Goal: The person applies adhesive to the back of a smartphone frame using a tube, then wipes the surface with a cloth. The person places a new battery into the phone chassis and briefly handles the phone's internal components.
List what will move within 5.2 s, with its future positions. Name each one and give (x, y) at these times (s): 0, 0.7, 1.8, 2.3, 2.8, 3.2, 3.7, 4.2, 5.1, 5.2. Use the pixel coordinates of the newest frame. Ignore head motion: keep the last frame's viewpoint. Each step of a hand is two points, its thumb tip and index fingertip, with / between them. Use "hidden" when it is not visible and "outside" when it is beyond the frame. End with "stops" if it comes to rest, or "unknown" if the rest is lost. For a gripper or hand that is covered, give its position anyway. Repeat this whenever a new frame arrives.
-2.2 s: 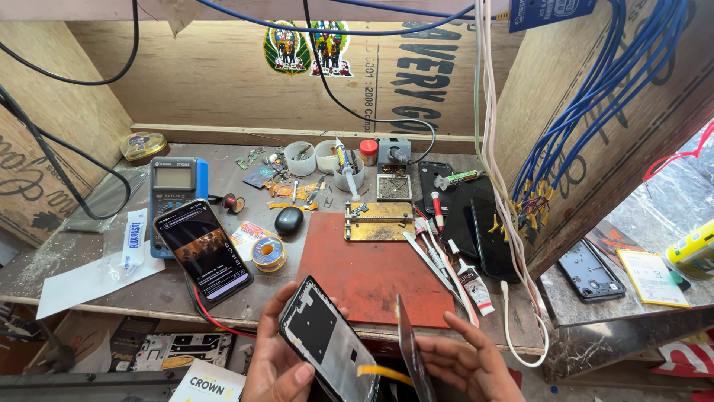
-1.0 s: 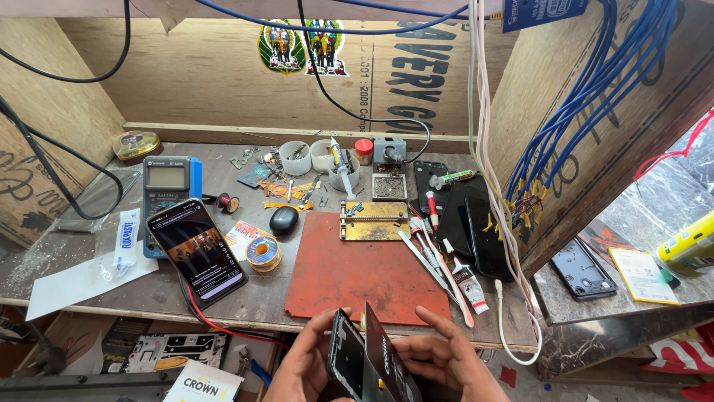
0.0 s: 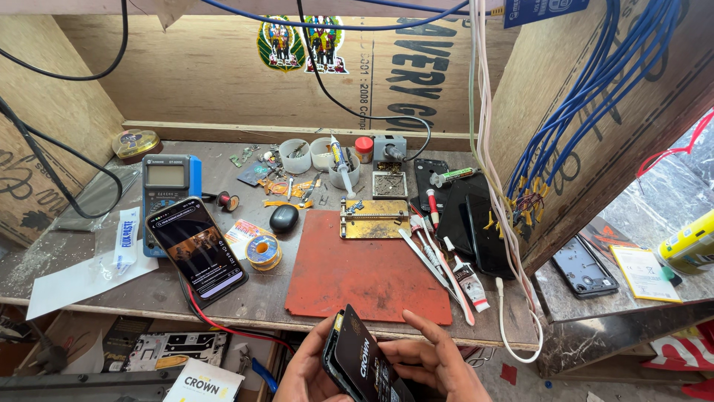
black Crown replacement screen: (368, 361) (364, 364) (361, 367) (382, 343) (370, 351) (375, 358) (377, 359) (378, 354) (350, 337) (350, 338)
left hand: (354, 389)/(340, 313) (356, 385)/(344, 312) (358, 392)/(345, 313) (354, 358)/(347, 318) (347, 329)/(351, 315) (353, 334)/(359, 320) (357, 334)/(363, 320) (377, 348)/(369, 316) (325, 313)/(309, 294) (324, 314)/(308, 296)
right hand: (409, 373)/(409, 310) (407, 365)/(404, 317) (398, 394)/(377, 370) (384, 389)/(393, 343) (408, 362)/(418, 323) (405, 323)/(401, 318) (408, 326)/(407, 321) (408, 314)/(407, 315) (402, 379)/(407, 350) (401, 376)/(406, 351)

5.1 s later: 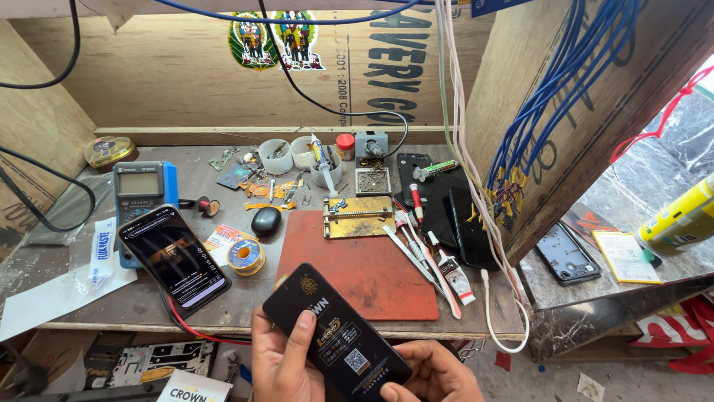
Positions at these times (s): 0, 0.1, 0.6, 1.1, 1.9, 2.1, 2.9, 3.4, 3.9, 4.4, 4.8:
black Crown replacement screen: (336, 338) (336, 339) (333, 341) (332, 337) (315, 319) (305, 298) (317, 313) (322, 319) (318, 318) (314, 322) (316, 327)
left hand: (308, 316)/(291, 297) (307, 317)/(291, 299) (305, 320)/(286, 304) (302, 316)/(285, 303) (295, 304)/(276, 290) (295, 285)/(276, 272) (285, 296)/(265, 287) (289, 302)/(269, 295) (285, 301)/(265, 294) (283, 309)/(258, 302) (286, 315)/(257, 310)
right hand: (390, 376)/(394, 347) (389, 373)/(394, 348) (386, 371)/(390, 351) (390, 365)/(389, 345) (393, 354)/(381, 341) unknown

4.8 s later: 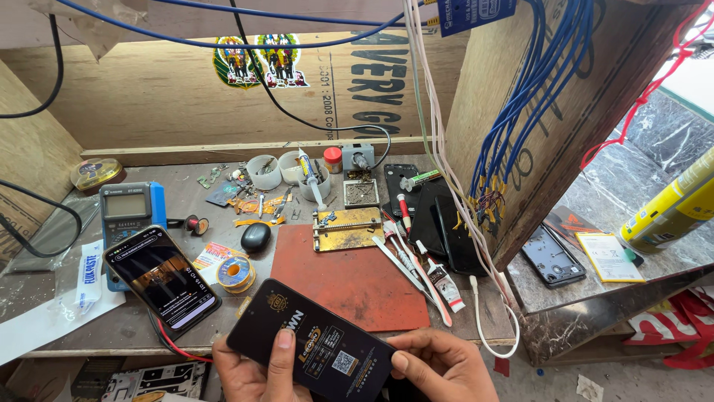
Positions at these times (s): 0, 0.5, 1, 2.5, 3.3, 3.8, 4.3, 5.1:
smartphone chassis with exposed circuit board: hidden hidden hidden (322, 352) (329, 352) (334, 346) stops
left hand: (281, 331)/(253, 328) (280, 327)/(257, 321) (284, 326)/(259, 321) (308, 374)/(305, 318) (333, 396)/(321, 338) (335, 392)/(328, 338) (335, 387)/(325, 338) (337, 380)/(331, 338)
right hand: (402, 356)/(393, 342) (396, 357)/(391, 335) (386, 371)/(382, 334) (394, 388)/(384, 381) (343, 380)/(357, 346) (346, 380)/(343, 342) (348, 377)/(342, 339) (349, 371)/(343, 335)

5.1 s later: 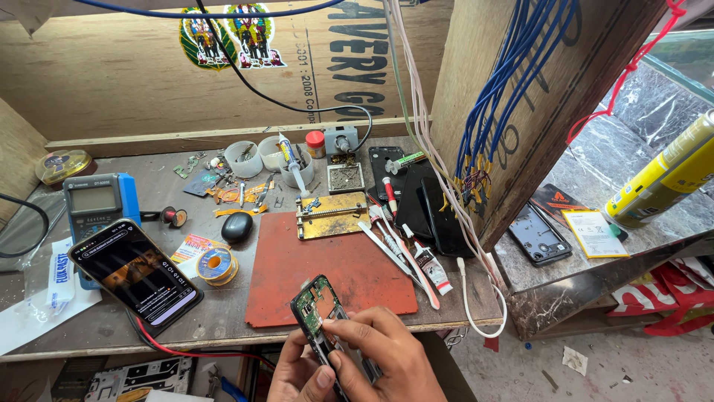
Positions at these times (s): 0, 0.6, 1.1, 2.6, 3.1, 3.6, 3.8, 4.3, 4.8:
smartphone chassis with exposed circuit board: (328, 331) (330, 328) (323, 250) (338, 249) (340, 251) (336, 255) stops
left hand: (327, 367)/(320, 326) (323, 351)/(323, 319) (290, 243)/(338, 225) (311, 239)/(347, 226) (316, 242)/(348, 226) (333, 255)/(338, 221) (331, 257)/(337, 224) stops
right hand: (338, 359)/(331, 323) (341, 346)/(327, 311) (361, 268)/(366, 270) (326, 277)/(332, 230) (325, 269)/(334, 225) (327, 265)/(329, 232) (328, 271)/(327, 236) (358, 261)/(355, 241) (438, 287)/(438, 277)

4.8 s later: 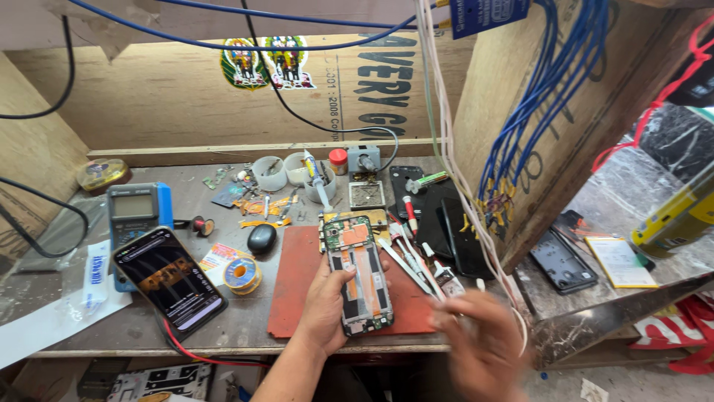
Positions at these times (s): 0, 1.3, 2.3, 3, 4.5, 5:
left hand: (351, 271)/(360, 244) (349, 270)/(358, 243) (345, 270)/(354, 243) stops
right hand: (464, 310)/(465, 300) (396, 239)/(356, 234) (390, 265)/(369, 251) (374, 273)/(369, 253) (549, 272)/(592, 230) (536, 266)/(586, 231)

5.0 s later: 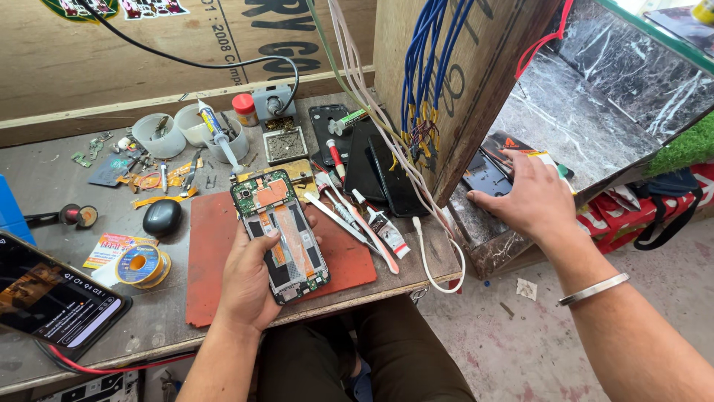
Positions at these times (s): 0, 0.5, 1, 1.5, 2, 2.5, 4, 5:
smartphone chassis with exposed circuit board: (280, 236) (280, 236) (279, 236) (280, 238) (280, 238) (279, 239) (134, 302) (274, 248)
dark phone back housing: (485, 179) (485, 179) (489, 172) (493, 171) (500, 173) (509, 190) (238, 259) (217, 257)
left hand: (275, 234)/(280, 201) (276, 234)/(282, 203) (275, 236)/(284, 204) (275, 236)/(285, 204) (276, 236)/(286, 204) (275, 237)/(284, 203) (122, 303)/(120, 254) (267, 250)/(269, 213)
right hand: (471, 196)/(513, 154) (473, 196)/(512, 152) (475, 193)/(508, 151) (479, 192)/(521, 154) (489, 198)/(535, 163) (506, 225)/(557, 185) (275, 285)/(285, 232) (318, 242)/(316, 230)

